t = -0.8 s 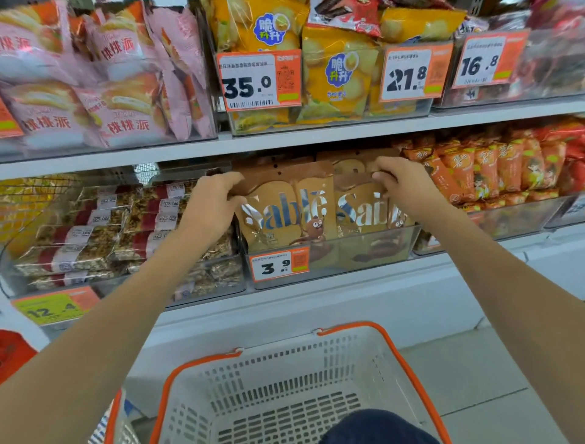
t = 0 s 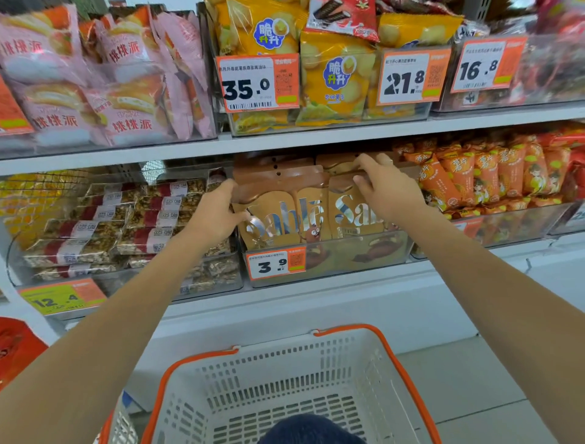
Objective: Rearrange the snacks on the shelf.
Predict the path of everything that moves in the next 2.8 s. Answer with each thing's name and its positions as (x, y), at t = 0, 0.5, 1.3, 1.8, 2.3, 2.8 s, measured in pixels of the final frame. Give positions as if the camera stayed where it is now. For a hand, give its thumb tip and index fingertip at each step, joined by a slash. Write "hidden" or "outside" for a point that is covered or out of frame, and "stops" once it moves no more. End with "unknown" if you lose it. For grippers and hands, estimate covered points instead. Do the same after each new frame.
left hand: (250, 212)/(243, 192) (249, 197)/(243, 179) (247, 195)/(248, 188) (246, 194)/(244, 188) (245, 197)/(238, 199) (247, 206)/(243, 205)
right hand: (357, 173)/(358, 167) (337, 180)/(338, 166) (331, 176)/(334, 178) (345, 180)/(343, 172) (384, 175)/(384, 169) (398, 181)/(392, 173)

